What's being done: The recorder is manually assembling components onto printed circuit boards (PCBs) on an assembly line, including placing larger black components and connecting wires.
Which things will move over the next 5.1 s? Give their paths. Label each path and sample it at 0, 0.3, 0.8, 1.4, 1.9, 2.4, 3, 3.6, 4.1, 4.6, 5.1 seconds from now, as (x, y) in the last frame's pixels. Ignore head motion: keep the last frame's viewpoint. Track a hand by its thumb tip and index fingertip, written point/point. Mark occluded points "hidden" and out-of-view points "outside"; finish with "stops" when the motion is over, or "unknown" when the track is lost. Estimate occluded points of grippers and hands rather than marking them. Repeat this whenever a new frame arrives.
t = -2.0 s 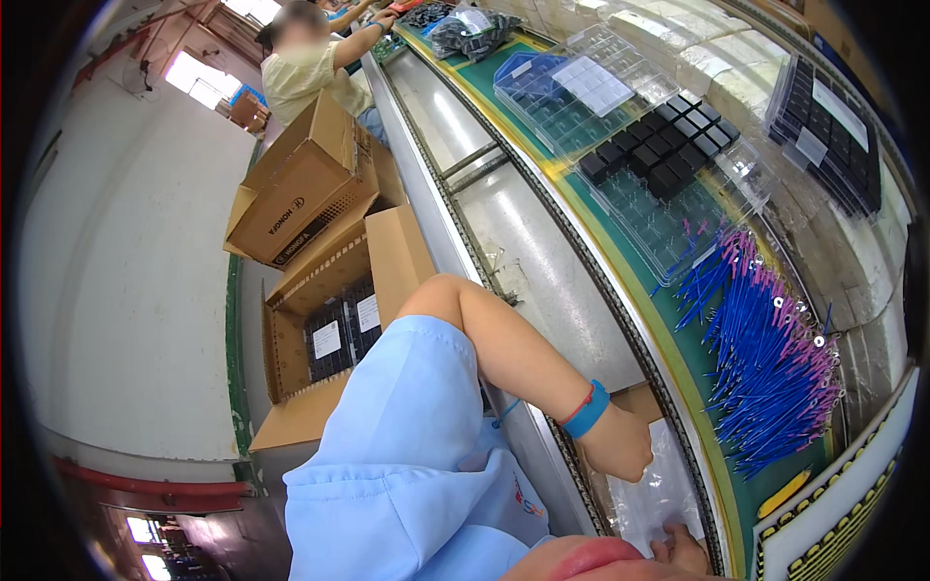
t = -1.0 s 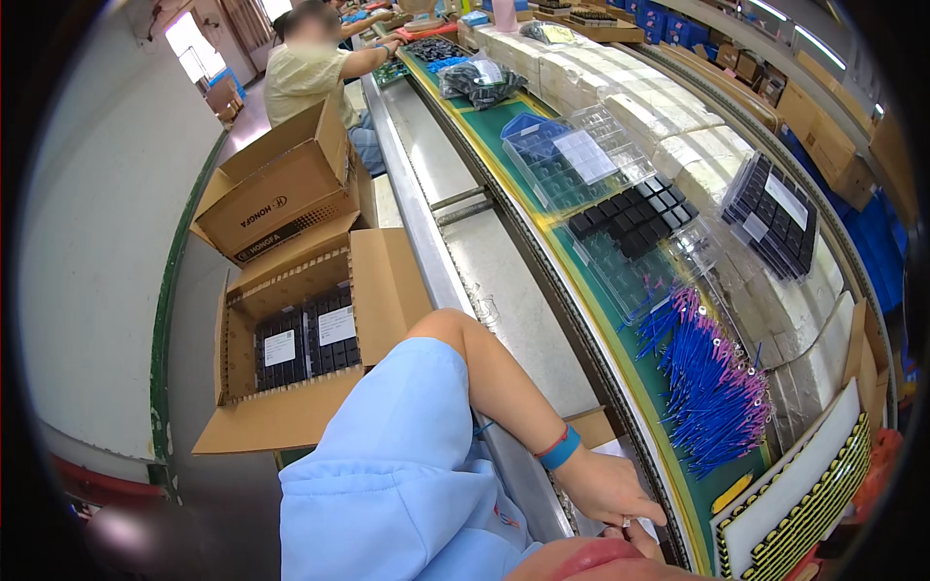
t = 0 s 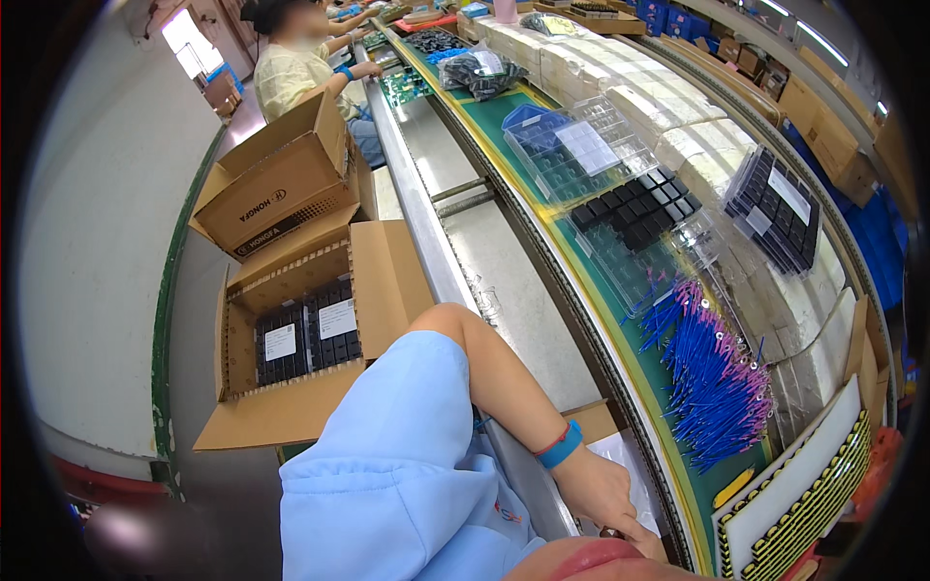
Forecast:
green circuit board panel: (405, 86) (405, 86) (405, 86) (405, 86) (428, 134) (450, 169) (533, 302) (604, 460) (594, 459) stops
left hand: (596, 528)/(637, 532) (597, 528)/(626, 535) (686, 508)/(713, 504) (395, 113)/(395, 105) (401, 135)/(402, 113) (398, 149)/(405, 130) (445, 224)/(461, 209) (530, 422)/(564, 414) (624, 223)/(655, 207) (626, 233)/(662, 223) (665, 268)/(694, 273)
right hand: (606, 532)/(609, 519) (605, 531)/(611, 526) (615, 526)/(618, 524) (623, 523)/(631, 522) (628, 529)/(635, 527) (608, 519)/(618, 518) (743, 543)/(762, 537) (756, 552)/(775, 541) stops

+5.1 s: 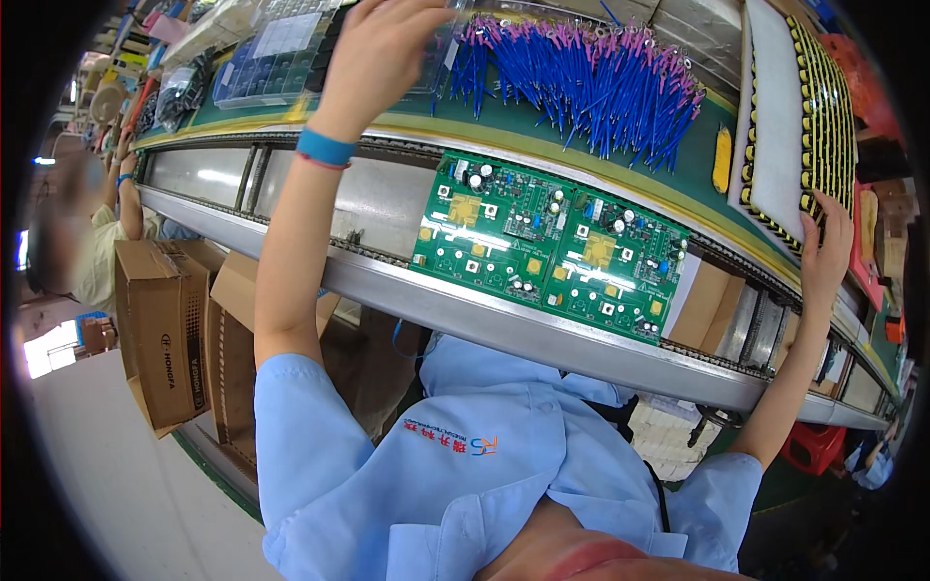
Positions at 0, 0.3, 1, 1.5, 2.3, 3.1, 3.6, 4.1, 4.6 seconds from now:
yellow and black transformer: hidden (819, 203) (671, 242) (663, 238) stops
yellow and black transformer: hidden hidden (693, 254) (684, 250) (713, 245) (541, 189) (534, 194) stops
left hand: (420, 33)/(449, 8) (515, 58)/(547, 58) outside (584, 113)/(584, 95) (610, 169)/(610, 164) (473, 95)/(466, 81) (451, 117)/(434, 110) (448, 131)/(441, 137) (453, 139)/(442, 143)
right hand: (811, 211)/(820, 191) (818, 211)/(829, 193) (681, 267)/(683, 231) (679, 266)/(680, 231) (697, 260)/(695, 232) (561, 209)/(538, 175) (555, 211)/(539, 176) (555, 211)/(540, 173) (556, 213)/(543, 168)

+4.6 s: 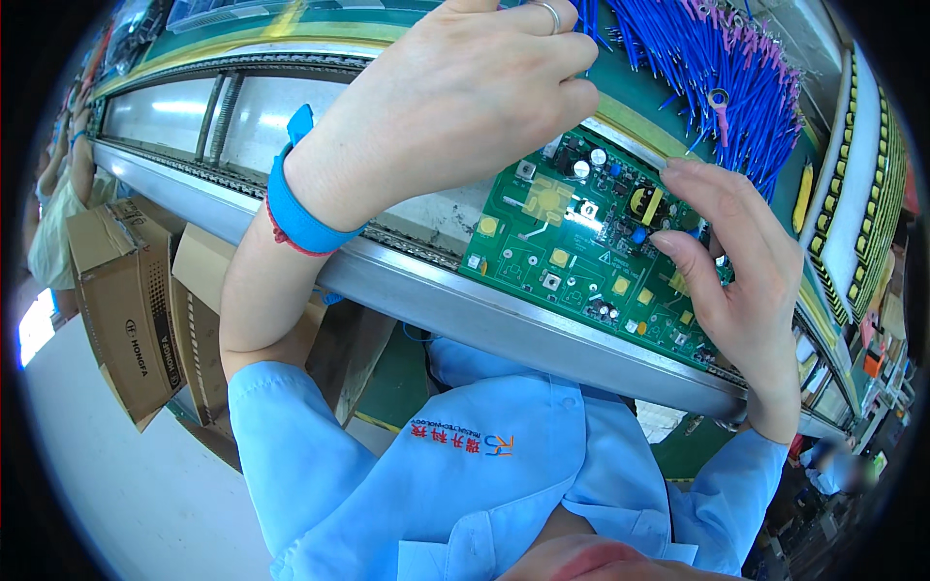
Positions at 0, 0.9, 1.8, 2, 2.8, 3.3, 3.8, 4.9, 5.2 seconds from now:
black cube relay: hidden hidden hidden (749, 275) (669, 336) (677, 345) stops
black cube relay: hidden hidden hidden (777, 285) (748, 339) (731, 364) (711, 352) (780, 392) (780, 392)
black cube relay: hidden hidden hidden hidden (582, 167) (586, 298) (584, 307) (597, 306) (597, 306)
black cube relay: hidden hidden hidden hidden (485, 126) hidden hidden (510, 252) (590, 285)
left hand: (559, 103)/(542, 106) outside outside outside (560, 224)/(604, 114) (556, 303)/(609, 274) (562, 320)/(626, 278) (473, 272)/(576, 186) (481, 269)/(636, 218)
right hand: (665, 237)/(674, 184) outside unknown

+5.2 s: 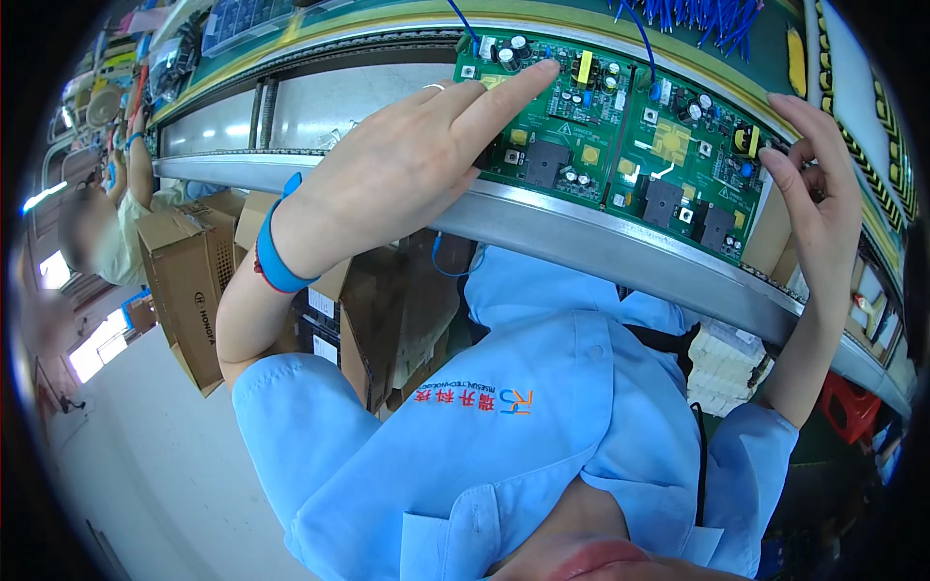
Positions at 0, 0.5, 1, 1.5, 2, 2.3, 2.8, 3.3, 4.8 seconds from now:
green circuit board panel: (619, 138) (619, 138) (630, 138) (742, 193) (756, 205) stops
black cube relay: (547, 155) (680, 197) stops
left hand: (452, 165)/(547, 70) (426, 116)/(457, 52) (451, 85)/(457, 83) (600, 109)/(607, 102) (612, 114)/(617, 107) (610, 123)/(622, 112) (600, 122)/(609, 111) (597, 122)/(604, 111) (591, 122)/(600, 110)
right hand: (769, 154)/(767, 105) (764, 164)/(763, 120) (756, 170)/(755, 133) (598, 268)/(580, 225) (596, 240)/(579, 198) (602, 243)/(587, 201) (601, 239)/(589, 202) (600, 241)/(591, 204) (578, 294)/(562, 262)

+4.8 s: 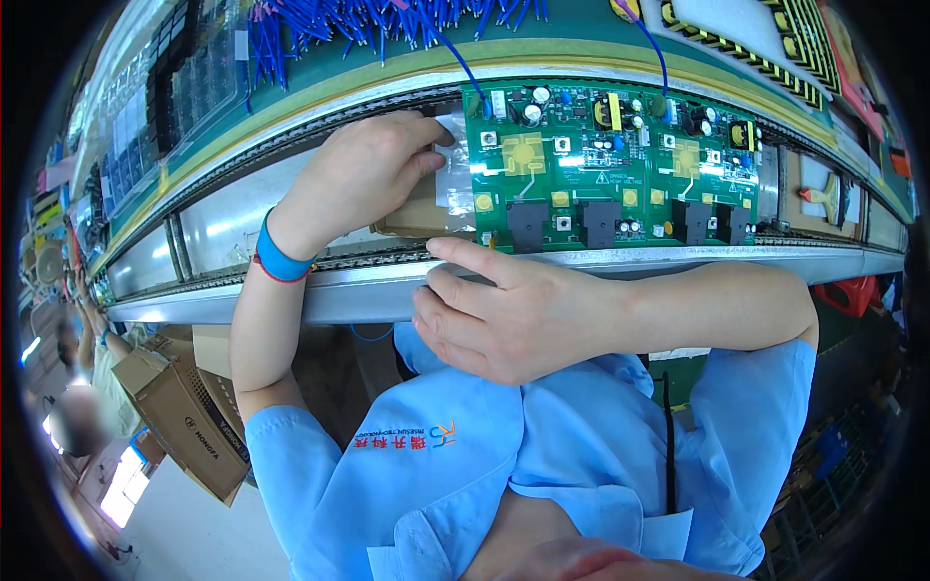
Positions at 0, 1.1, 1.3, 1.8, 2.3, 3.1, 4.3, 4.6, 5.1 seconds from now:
green circuit board panel: (631, 167) (774, 210) (805, 196) (853, 199) (853, 207) stops
green circuit board panel: hidden (127, 296) (127, 296) (153, 256) (171, 242) (396, 179) (480, 173) stops
yellow and black transformer: hidden hidden hidden hidden hidden hidden hidden outside (782, 12)
left hand: (430, 159)/(437, 141) (143, 122)/(142, 107) (112, 238)/(104, 233) (150, 281)/(140, 282) (150, 283)/(144, 276) (298, 268)/(308, 237) (306, 9)/outside outside (386, 9)/outside
right hand: (467, 335)/(437, 314) (648, 168)/(646, 135) (704, 152)/(710, 130) (780, 168)/(788, 145) (770, 72)/(776, 44) outside outside (765, 5)/outside unknown

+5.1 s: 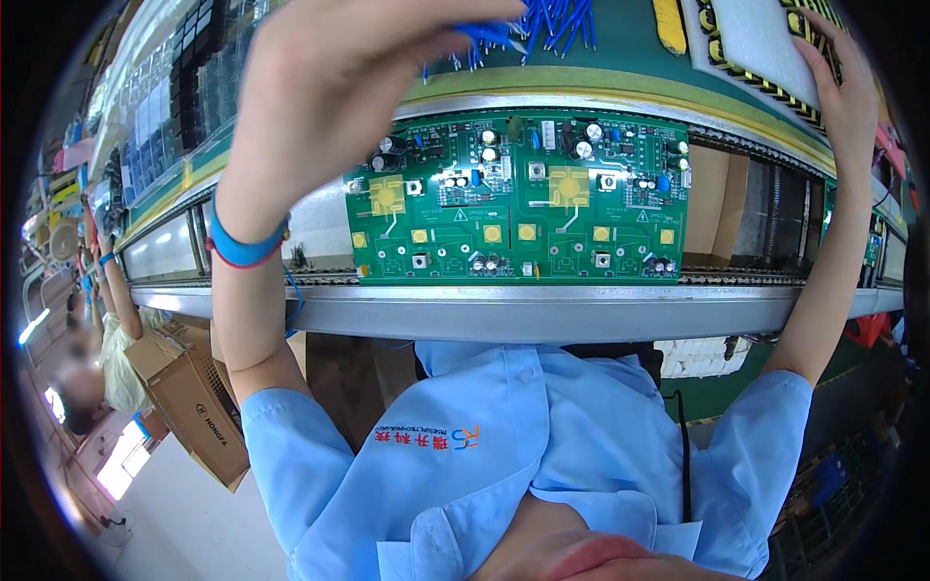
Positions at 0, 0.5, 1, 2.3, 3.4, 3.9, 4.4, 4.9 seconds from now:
yellow and black transformer: (820, 48) (834, 66) (743, 88) (663, 151) (660, 152) (667, 149) (647, 151) hidden
yellow and black transformer: hidden hidden (769, 128) (696, 165) (692, 163) (700, 161) (711, 167) (551, 193)
blue wire with ring terminal: (482, 31) (528, 50) (543, 122) hidden (478, 91) stops
blue wire with ring terminal: hidden hidden hidden (549, 169) (207, 120) (283, 122) (353, 131) (328, 159)
left hand: (427, 31)/outside (487, 56)/(509, 29) (495, 108)/(524, 91) (512, 117)/(528, 76) (263, 128)/(272, 100) (269, 133)/(265, 104) (352, 108)/(339, 111) (318, 121)/(315, 134)

